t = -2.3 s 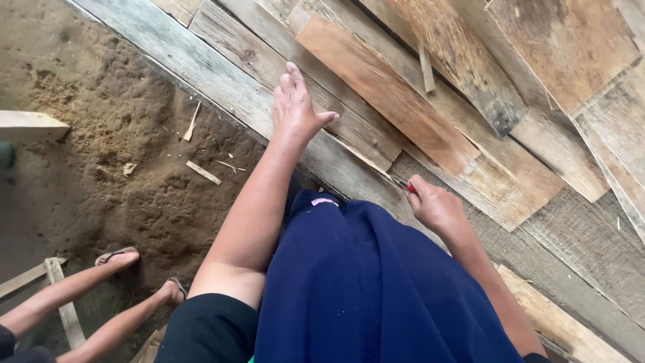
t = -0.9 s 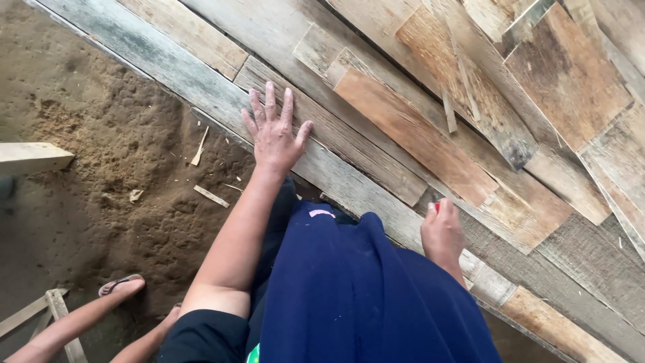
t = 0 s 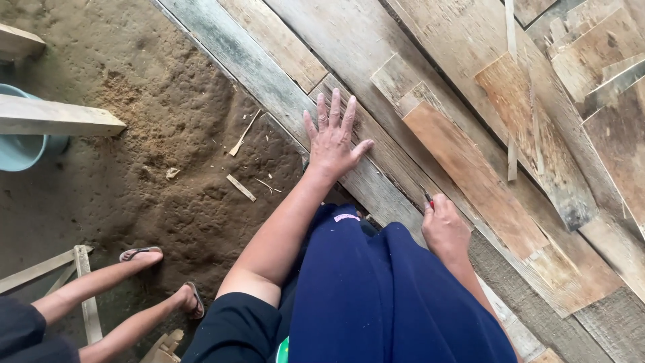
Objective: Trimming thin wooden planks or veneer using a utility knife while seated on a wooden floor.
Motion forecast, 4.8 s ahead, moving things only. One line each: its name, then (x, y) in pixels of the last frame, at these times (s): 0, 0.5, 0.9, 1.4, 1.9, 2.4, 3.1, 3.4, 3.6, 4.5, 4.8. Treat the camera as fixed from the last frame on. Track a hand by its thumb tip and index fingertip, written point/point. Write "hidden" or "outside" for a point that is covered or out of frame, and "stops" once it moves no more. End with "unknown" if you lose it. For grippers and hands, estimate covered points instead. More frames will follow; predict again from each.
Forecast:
red utility knife: (429, 201) (427, 202) (426, 199) (422, 201) (496, 205) (508, 224) (541, 286) (553, 314) (563, 321) (491, 239) (501, 251)
reddish-brown veneer strip: (474, 179) (474, 179) (474, 179) (474, 179) (479, 181) (483, 204) (502, 275) (526, 312) (535, 319) (506, 287) (507, 291)
left hand: (371, 143)/(353, 100) (369, 142)/(350, 99) (367, 141)/(347, 94) (365, 139)/(344, 91) (367, 141)/(348, 91) (442, 179)/(426, 174) (456, 232)/(450, 219) (469, 265)/(464, 235) (484, 284)/(490, 258) (490, 293)/(488, 263) (485, 291)/(494, 270)
right hand: (428, 205)/(432, 209) (425, 206)/(431, 210) (424, 203)/(429, 207) (421, 209)/(424, 210) (478, 222)/(512, 191) (483, 246)/(519, 214) (524, 294)/(526, 286) (538, 325)/(541, 316) (546, 328)/(553, 322) (496, 252)/(499, 247) (505, 269)/(511, 264)

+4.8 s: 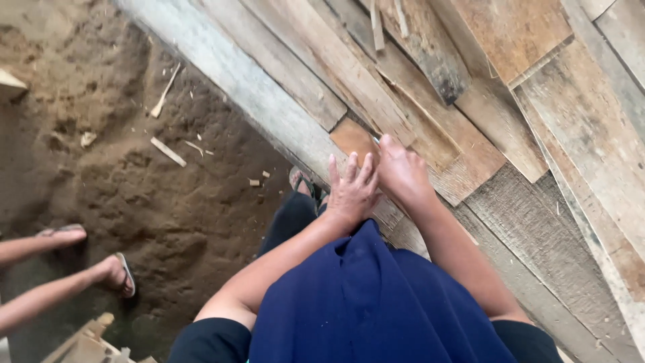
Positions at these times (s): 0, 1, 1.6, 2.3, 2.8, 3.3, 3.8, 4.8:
red utility knife: (377, 142) (378, 147) (393, 165) (411, 193) (431, 216) (454, 242) (451, 223) (468, 198)
reddish-brown veneer strip: (381, 176) (376, 173) (373, 171) (367, 163) (365, 164) (370, 167) (373, 174) (408, 215)
left hand: (378, 196)/(377, 168) (386, 191)/(364, 149) (381, 184)/(370, 143) (383, 180)/(364, 136) (383, 177)/(362, 134) (389, 177)/(363, 134) (383, 175)/(366, 137) (359, 173)/(366, 148)
right hand: (382, 160)/(388, 155) (387, 160)/(390, 158) (399, 176)/(403, 176) (419, 204)/(420, 204) (436, 233)/(437, 232) (456, 247)/(457, 250) (448, 228)/(451, 223) (464, 193)/(465, 186)

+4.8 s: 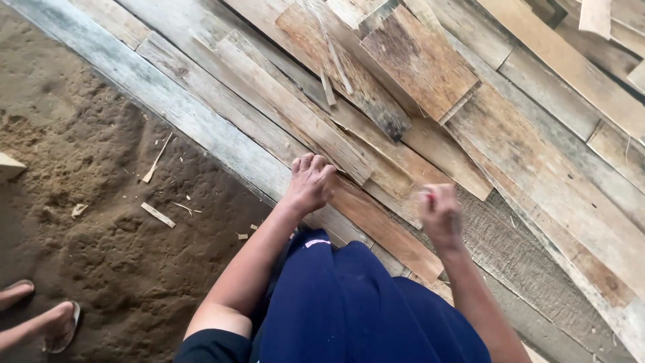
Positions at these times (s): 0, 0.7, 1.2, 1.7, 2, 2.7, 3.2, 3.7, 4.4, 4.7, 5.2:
red utility knife: (429, 199) (374, 190) (391, 181) (404, 208) (404, 209) (400, 208) (433, 232) (428, 238) (447, 241) (443, 234) (447, 231)
reddish-brown veneer strip: (381, 224) (362, 219) (363, 221) (369, 202) (366, 205) (372, 206) (369, 205) (376, 204) stops
left hand: (331, 194)/(332, 171) (321, 188)/(326, 176) (317, 188)/(323, 175) (311, 169)/(321, 136) (302, 174)/(303, 148) (313, 175)/(311, 152) (310, 175)/(311, 151) (328, 182)/(322, 155) (328, 181)/(328, 155) stops
right hand: (426, 195)/(424, 189) (367, 199)/(373, 196) (386, 186)/(389, 186) (391, 220)/(395, 216) (392, 220)/(395, 218) (393, 217)/(394, 214) (422, 245)/(429, 239) (416, 252)/(433, 231) (433, 251)/(441, 239) (427, 245)/(436, 237) (433, 242)/(438, 239)

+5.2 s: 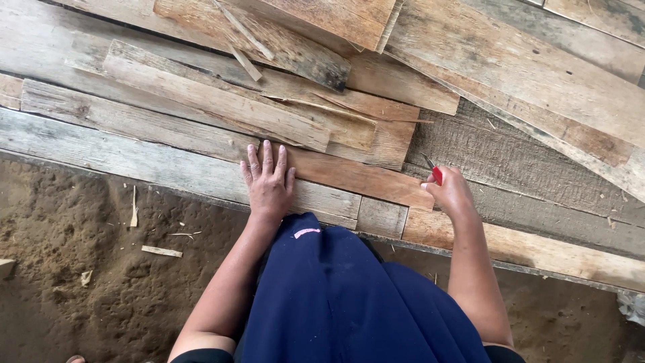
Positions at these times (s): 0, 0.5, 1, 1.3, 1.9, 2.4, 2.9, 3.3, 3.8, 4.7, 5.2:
red utility knife: (435, 173) (433, 174) (387, 171) (336, 168) (320, 160) (328, 167) (336, 174) (343, 178) (359, 182) (408, 193) (323, 162)
reddish-brown veneer strip: (355, 176) (354, 176) (331, 173) (333, 175) (324, 180) (320, 180) (312, 177) (310, 177) (307, 177) (304, 179) (313, 177)
left hand: (294, 171)/(284, 147) (294, 171)/(283, 147) (317, 171)/(286, 146) (332, 180)/(287, 150) (327, 181)/(287, 149) (323, 180)/(282, 150) (316, 180)/(274, 150) (320, 182)/(271, 150) (314, 182)/(266, 149) (310, 181)/(262, 147) (314, 180)/(268, 147)
right hand: (424, 190)/(429, 185) (422, 189)/(427, 184) (385, 183)/(385, 173) (338, 177)/(340, 172) (323, 166)/(332, 163) (332, 171)/(342, 171) (342, 178)/(352, 178) (352, 182)/(358, 181) (368, 188)/(372, 187) (412, 201)/(417, 199) (332, 169)/(333, 164)

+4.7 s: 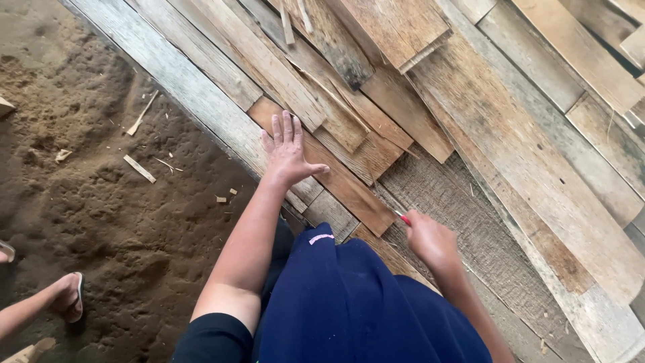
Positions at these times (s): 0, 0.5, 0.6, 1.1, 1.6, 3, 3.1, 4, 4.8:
red utility knife: (405, 219) (344, 159) (340, 155) (376, 185) (366, 177) (402, 198) (402, 198) (396, 217) (364, 223)
reddish-brown veneer strip: (321, 165) (330, 168) (329, 167) (328, 168) (329, 167) (327, 164) (327, 164) (322, 164) (300, 146)
left hand: (327, 170)/(296, 119) (330, 171)/(302, 122) (330, 170)/(302, 121) (332, 172)/(303, 122) (334, 171)/(304, 122) (329, 167)/(302, 122) (328, 168)/(302, 122) (335, 183)/(315, 150) (349, 226)/(348, 178)
right hand: (406, 227)/(410, 227) (350, 169)/(352, 165) (345, 165)/(348, 163) (385, 193)/(387, 192) (373, 188)/(373, 184) (391, 213)/(395, 211) (390, 212)/(395, 210) (384, 225)/(397, 208) (367, 233)/(366, 224)

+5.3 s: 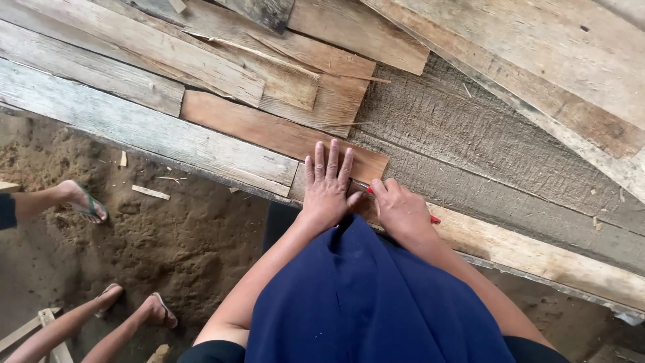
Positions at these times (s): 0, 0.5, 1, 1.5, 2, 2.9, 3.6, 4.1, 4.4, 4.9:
red utility knife: (373, 191) (365, 189) (362, 189) (363, 194) (373, 198) (388, 200) (421, 201) (377, 175) (377, 185) (391, 121)
reddish-brown veneer strip: (284, 136) (279, 131) (277, 135) (275, 136) (274, 135) (273, 133) (271, 129) (269, 126) (272, 126) (269, 130)
short pale wood sliver: hidden hidden hidden hidden hidden hidden hidden (357, 175) (360, 180) (360, 107)
left hand: (363, 197)/(350, 150) (359, 196)/(347, 149) (354, 197)/(343, 152) (351, 198)/(341, 153) (354, 199)/(342, 153) (353, 198)/(341, 150) (353, 193)/(339, 146) (351, 187)/(333, 139) (353, 186)/(335, 138) (338, 168)/(318, 126)
right hand: (378, 198)/(378, 191) (374, 196)/(374, 191) (375, 195)/(373, 190) (380, 202)/(376, 195) (390, 206)/(384, 199) (398, 204)/(395, 196) (416, 205)/(417, 195) (373, 183)/(378, 176) (376, 195)/(380, 191) (378, 129)/(386, 127)

